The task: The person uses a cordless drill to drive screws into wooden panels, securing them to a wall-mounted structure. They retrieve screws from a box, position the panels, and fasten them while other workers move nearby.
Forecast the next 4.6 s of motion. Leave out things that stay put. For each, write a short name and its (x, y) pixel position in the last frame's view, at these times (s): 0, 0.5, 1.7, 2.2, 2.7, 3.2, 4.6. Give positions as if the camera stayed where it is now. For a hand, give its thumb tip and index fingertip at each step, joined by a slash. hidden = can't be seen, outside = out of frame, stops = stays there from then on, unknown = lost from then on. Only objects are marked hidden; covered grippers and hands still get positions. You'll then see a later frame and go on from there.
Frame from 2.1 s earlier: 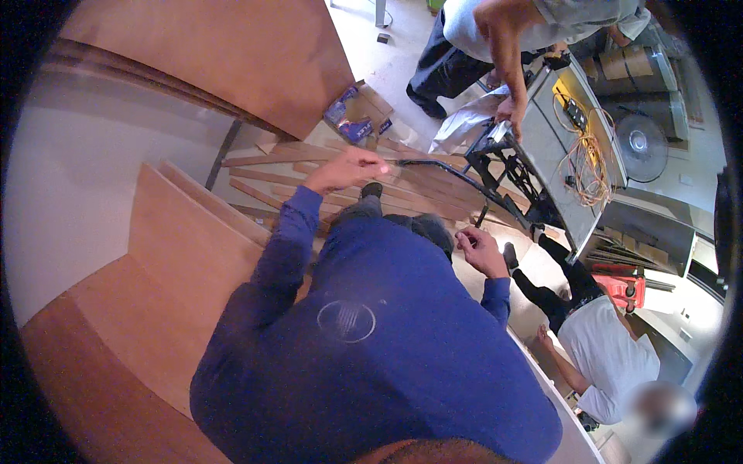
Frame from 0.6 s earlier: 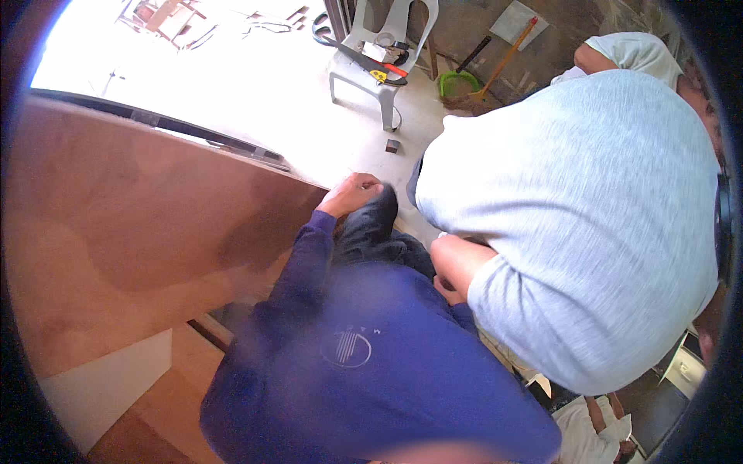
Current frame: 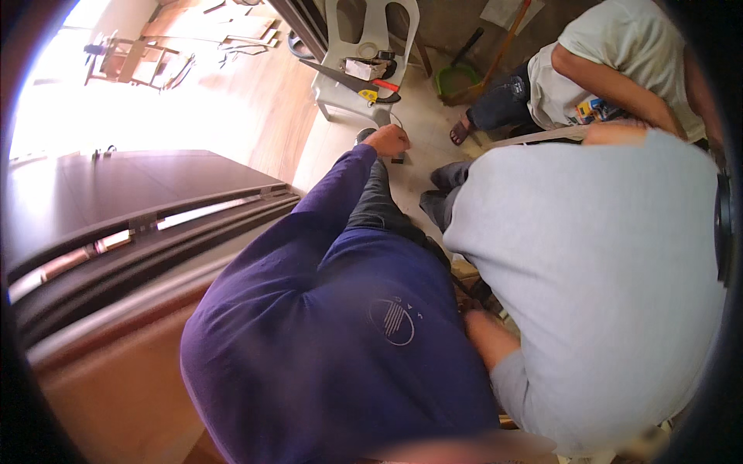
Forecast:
left hand: (409, 146)/(406, 146) (343, 80)/(345, 80) (338, 102)/(340, 89) (310, 145)/(308, 156) (273, 165)/(273, 168) (135, 19)/(144, 14) (69, 62)/(71, 61)
right hand: (471, 290)/(470, 290) (445, 285)/(444, 290) (407, 227)/(404, 235) (418, 154)/(412, 161) (401, 160)/(406, 163) (290, 86)/(299, 87) (174, 49)/(176, 49)

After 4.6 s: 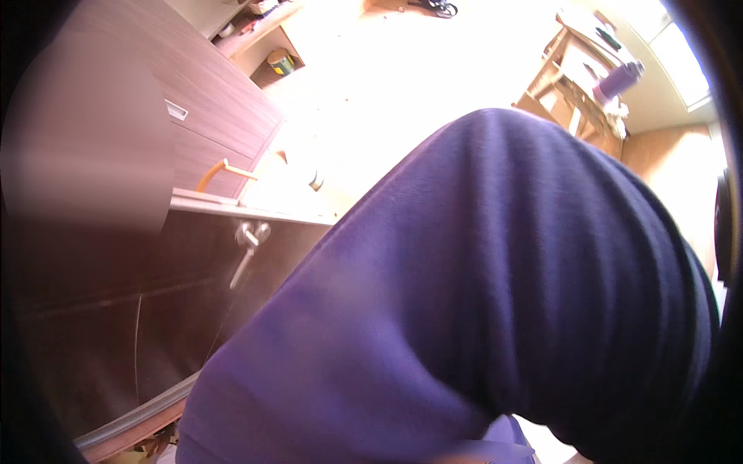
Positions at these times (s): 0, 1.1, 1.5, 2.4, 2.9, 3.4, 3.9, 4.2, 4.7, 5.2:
left hand: (558, 390)/(566, 372) outside outside (266, 15)/(265, 16) (277, 13)/(272, 15) stops
right hand: (466, 301)/(462, 305) (491, 116)/(491, 123) (469, 57)/(468, 62) (381, 11)/(383, 16) (378, 17)/(380, 22) outside (285, 3)/(285, 5) (286, 2)/(285, 6) outside/(280, 3) outside

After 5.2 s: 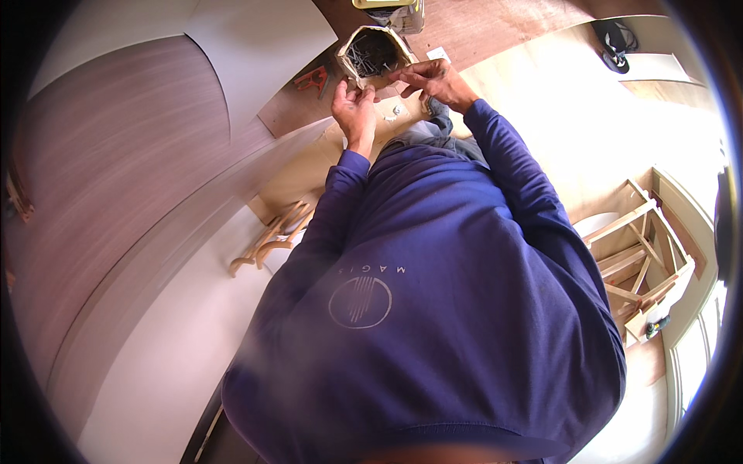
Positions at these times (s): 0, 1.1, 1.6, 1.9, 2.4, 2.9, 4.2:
right hand: (403, 77)/(393, 75) (390, 80)/(379, 72) (355, 64)/(351, 55) (363, 76)/(366, 70) (386, 73)/(387, 66) (374, 50)/(370, 39) (397, 68)/(398, 69)

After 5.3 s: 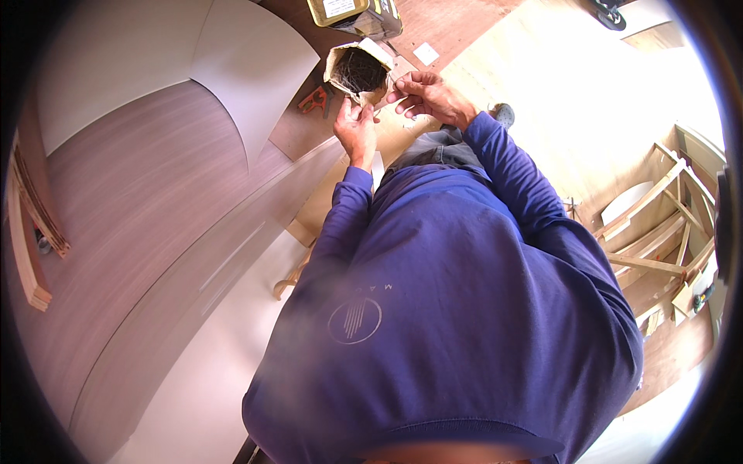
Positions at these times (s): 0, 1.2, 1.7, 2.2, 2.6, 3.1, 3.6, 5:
small open cardboard box of screws: (360, 71) (349, 75) (348, 84) (349, 105) stops
thin metal screw: (392, 82) (418, 91) (497, 109) (571, 151) (602, 179) hidden hidden hidden
left hand: (373, 106)/(352, 93) (354, 110)/(341, 103) (344, 119)/(344, 114) (488, 120)/(488, 120) (597, 178)/(596, 169) (627, 150)/(626, 151) (640, 124)/(638, 125) (718, 230)/(718, 230)
right hand: (402, 80)/(396, 87) (423, 93)/(410, 84) (496, 106)/(500, 111) (576, 148)/(572, 143) (607, 180)/(603, 180) (638, 196)/(633, 195) (586, 245)/(583, 241) (637, 220)/(633, 213)

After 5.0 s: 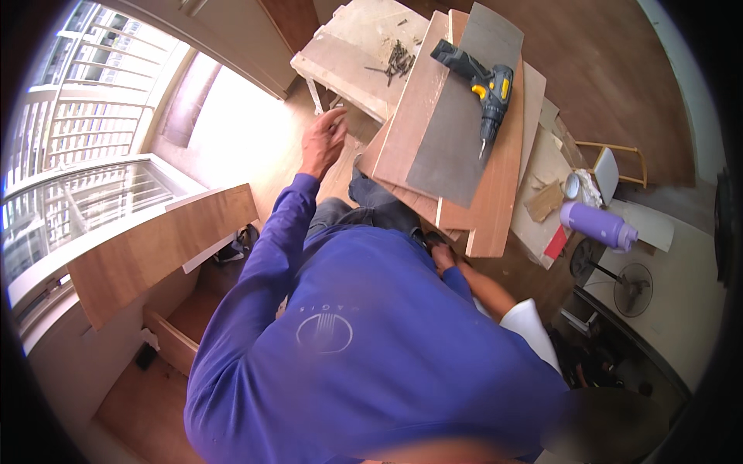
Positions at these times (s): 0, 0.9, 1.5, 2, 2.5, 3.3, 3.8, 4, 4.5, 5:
few black screws: (399, 60) (399, 60) (399, 60) (399, 60) (403, 59) hidden hidden hidden (519, 313) hidden
left hand: (345, 121)/(344, 112) (363, 73)/(363, 51) (355, 65)/(354, 62) (391, 44)/(387, 43) (403, 44)/(397, 45) (348, 31)/(350, 35) (515, 147)/(513, 152) (504, 282)/(505, 282) (526, 313)/(526, 315) (526, 340)/(524, 337)
right hand: (427, 241)/(422, 242) (402, 251)/(396, 256) (414, 251)/(408, 254) (386, 259)/(377, 263) (386, 254)/(378, 258) (376, 244)/(374, 244) (385, 268)/(383, 267) (399, 276)/(393, 276) (417, 300)/(412, 302) (449, 319)/(442, 317)

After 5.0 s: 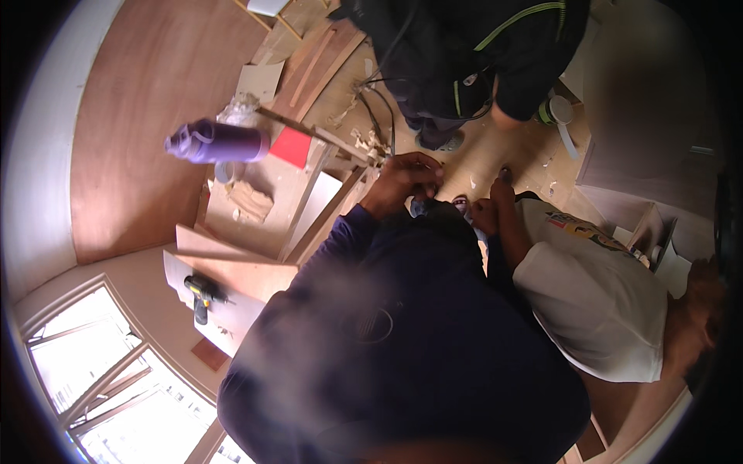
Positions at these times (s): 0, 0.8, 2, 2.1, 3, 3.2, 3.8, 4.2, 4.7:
left hand: (439, 176)/(440, 170) (478, 88)/(480, 88) outside outside outside outside unknown
right hand: (471, 206)/(468, 212) (488, 97)/(482, 96) outside outside outside outside outside outside outside

